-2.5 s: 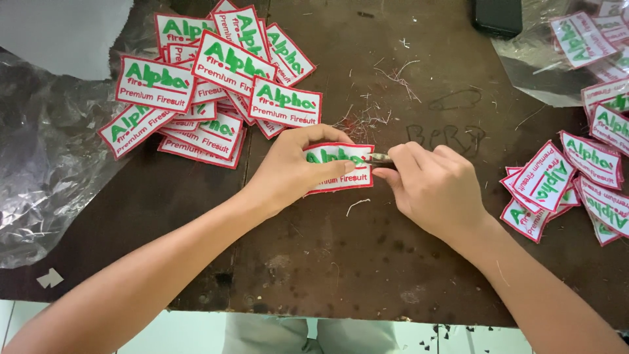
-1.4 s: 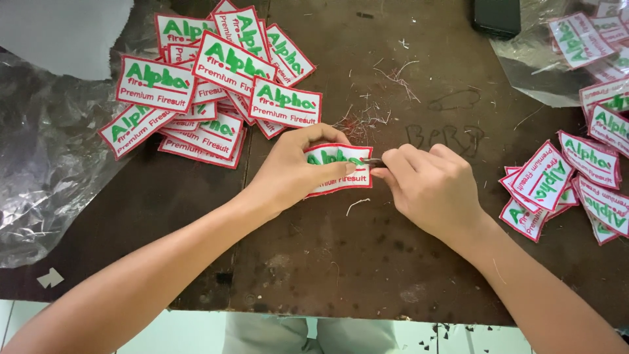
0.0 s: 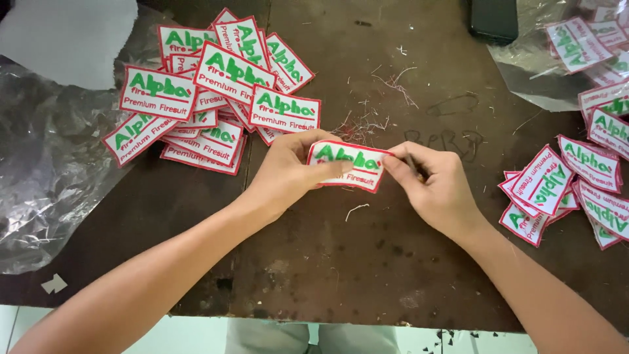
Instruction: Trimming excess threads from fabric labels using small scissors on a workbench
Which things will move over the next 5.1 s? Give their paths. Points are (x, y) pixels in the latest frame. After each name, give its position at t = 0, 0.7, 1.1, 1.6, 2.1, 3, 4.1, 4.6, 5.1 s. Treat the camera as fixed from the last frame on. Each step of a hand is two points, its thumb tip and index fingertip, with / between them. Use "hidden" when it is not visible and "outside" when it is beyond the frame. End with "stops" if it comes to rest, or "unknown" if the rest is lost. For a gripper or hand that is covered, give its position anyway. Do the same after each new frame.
small thread snips with yellow handle: (414, 165) (418, 174) (415, 182) (416, 180) (395, 162) (373, 169) (406, 176) (417, 165) (473, 137)
red-bordered Alpha fabric label: (346, 166) (350, 177) (350, 176) (355, 193) (352, 183) (352, 188) (353, 177) (353, 166) (405, 134)
left hand: (347, 171)/(344, 152) (349, 183)/(345, 175) (348, 180)/(346, 170) (348, 194)/(349, 183) (351, 177)/(354, 169) (354, 182)/(357, 174) (349, 175)/(352, 161) (346, 164)/(350, 146) (345, 161)/(358, 171)
right hand: (389, 158)/(382, 170) (387, 153)/(384, 158) (373, 174)/(383, 164) (376, 162)/(376, 168) (391, 166)/(396, 176) (378, 173)/(383, 186) (369, 197)/(371, 174) (374, 179)/(379, 158) (442, 121)/(432, 135)

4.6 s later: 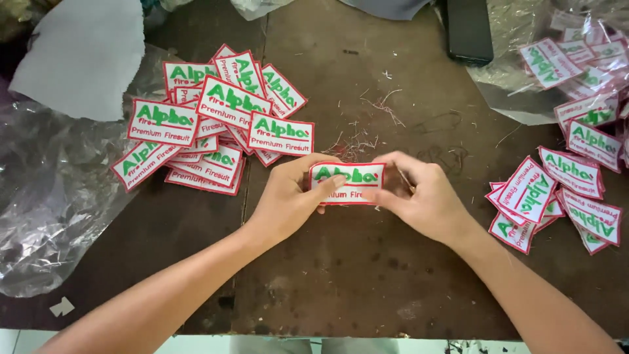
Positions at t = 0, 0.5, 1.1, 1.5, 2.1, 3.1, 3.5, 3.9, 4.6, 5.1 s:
small thread snips with yellow handle: (406, 181) (455, 153) (472, 144) (428, 165) (435, 166) (424, 176) (417, 179) (409, 185) (407, 180) (424, 165)
red-bordered Alpha fabric label: (346, 184) (393, 152) (355, 162) (365, 175) (371, 179) (360, 190) (357, 193) (351, 182) (362, 174) (344, 151)
left hand: (338, 183)/(341, 166) (337, 180)/(350, 189) (329, 170)/(334, 172) (325, 164)/(345, 185) (311, 155)/(334, 178) (345, 199)/(350, 188) (341, 200)/(350, 189) (336, 189)/(347, 180) (337, 183)/(350, 170) (323, 164)/(331, 149)
right hand: (366, 195)/(370, 175) (426, 139)/(417, 153) (438, 130)/(430, 136) (392, 163)/(391, 156) (400, 162)/(398, 161) (387, 172)/(384, 171) (395, 164)/(388, 151) (371, 183)/(379, 152) (362, 187)/(372, 147) (386, 171)/(390, 146)

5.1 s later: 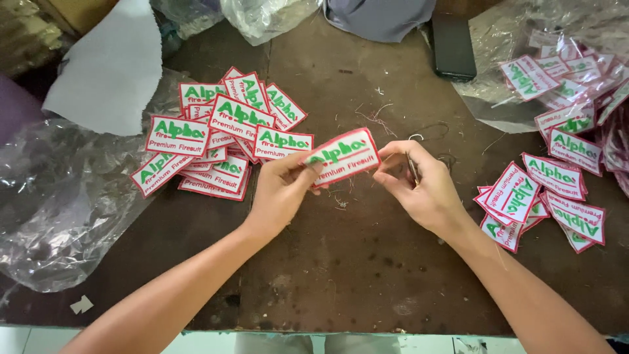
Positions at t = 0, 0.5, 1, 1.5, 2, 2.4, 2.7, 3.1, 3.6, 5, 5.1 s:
small thread snips with yellow handle: (413, 169) (384, 177) (368, 193) (365, 200) (368, 190) (391, 190) (415, 173) (457, 141) (528, 166) (422, 176) (417, 178)
red-bordered Alpha fabric label: (340, 158) (335, 193) (338, 205) (337, 207) (337, 205) (346, 217) (350, 169) (293, 153) (257, 149) stops
red-bordered Alpha fabric label: (512, 194) (512, 194) (512, 194) (512, 194) (512, 194) (512, 194) (512, 194) (512, 194) (512, 194) (359, 178) (355, 176)
left hand: (321, 170)/(328, 157) (320, 179)/(324, 178) (326, 190)/(331, 192) (331, 191)/(331, 194) (330, 191)/(330, 190) (336, 199)/(340, 200) (334, 186)/(333, 174) (269, 137)/(274, 149) (229, 115)/(210, 111) (339, 192)/(335, 164) (330, 182)/(330, 158)
right hand: (378, 176)/(381, 153) (390, 177)/(376, 190) (372, 199)/(366, 209) (367, 203)/(362, 213) (382, 190)/(372, 204) (363, 200)/(357, 196) (388, 168)/(384, 179) (441, 138)/(454, 150) (514, 193)/(515, 179) (386, 173)/(384, 166) (378, 181)/(378, 174)

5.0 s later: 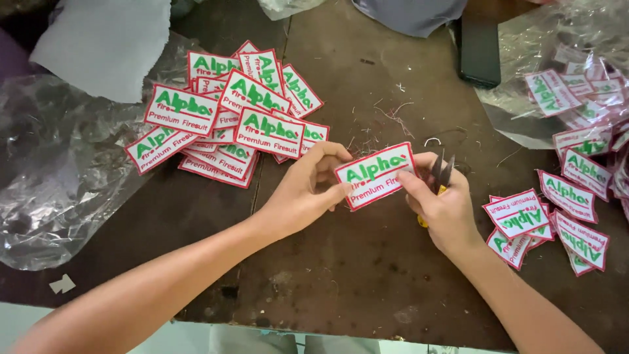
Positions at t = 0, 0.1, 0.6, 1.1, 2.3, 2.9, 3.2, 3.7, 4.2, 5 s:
small thread snips with yellow handle: (439, 180) (434, 182) (439, 186) (438, 183) (371, 191) (376, 186) (375, 189) (375, 192) (373, 192) (369, 195)
left hand: (352, 188)/(350, 158) (344, 177)/(345, 151) (315, 140)/(329, 161) (339, 166)/(355, 171) (350, 184)/(360, 181) (346, 172)/(356, 166) (350, 186)/(359, 172) (351, 188)/(359, 175) (349, 178)/(357, 167) (350, 185)/(358, 176)
right hand: (401, 173)/(399, 165) (392, 180)/(392, 173) (396, 181)/(404, 184) (399, 176)/(401, 178) (370, 208)/(381, 193) (369, 199)/(386, 187) (367, 199)/(384, 189) (374, 200)/(380, 194) (371, 203)/(380, 192) (364, 206)/(376, 197)

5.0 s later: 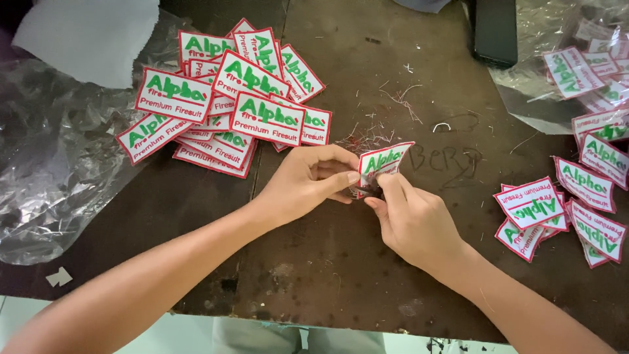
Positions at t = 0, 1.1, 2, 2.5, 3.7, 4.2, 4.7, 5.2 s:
small thread snips with yellow handle: (374, 187) (379, 188) (383, 188) (384, 188) (375, 188) (436, 177) (447, 172) (441, 176)
red-bordered Alpha fabric label: (383, 163) (385, 158) (390, 169) (383, 172) (390, 171) (391, 170) (393, 171) (389, 175)
left hand: (355, 176)/(364, 166) (353, 172)/(360, 163) (358, 188)/(367, 174) (359, 185)/(367, 160) (357, 185)/(360, 157) (348, 177)/(354, 150) (359, 215)/(370, 163) (364, 194)/(371, 172)
right hand: (370, 198)/(382, 188) (379, 193)/(391, 178) (377, 195)/(392, 180) (378, 197)/(392, 184) (383, 194)/(388, 186) (406, 172)/(413, 146) (415, 166)/(413, 159) (409, 169)/(409, 164)

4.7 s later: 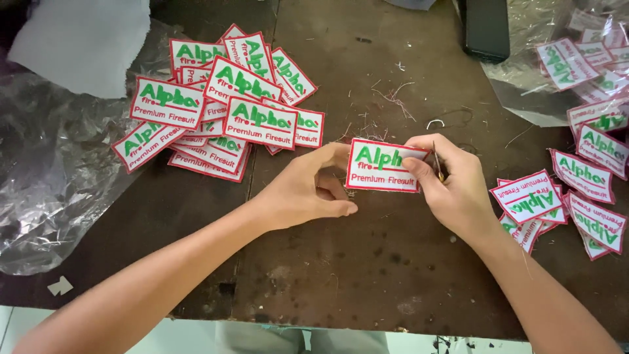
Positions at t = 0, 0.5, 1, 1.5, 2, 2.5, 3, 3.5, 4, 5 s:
small thread snips with yellow handle: (438, 165) (432, 169) (436, 169) (443, 168) (437, 166) (370, 185) (367, 182) (387, 170) (382, 171) (372, 176)
red-bordered Alpha fabric label: (385, 166) (381, 170) (382, 166) (385, 164) (381, 165) (360, 130) (361, 134) (357, 144) (355, 153) (352, 151)
left hand: (352, 210)/(361, 159) (355, 189)/(363, 168) (357, 206)/(362, 171) (357, 208)/(363, 182) (351, 183)/(357, 179) (341, 163)/(341, 159) (346, 168)/(344, 165) (342, 165)/(339, 159) (341, 174)/(341, 154) (349, 179)/(343, 147)
right hand: (407, 160)/(404, 153) (401, 164)/(400, 158) (404, 158)/(403, 156) (410, 156)/(410, 156) (400, 155)/(424, 130) (364, 196)/(379, 178) (368, 191)/(379, 178) (377, 181)/(391, 166) (374, 182)/(387, 166) (368, 192)/(378, 177)

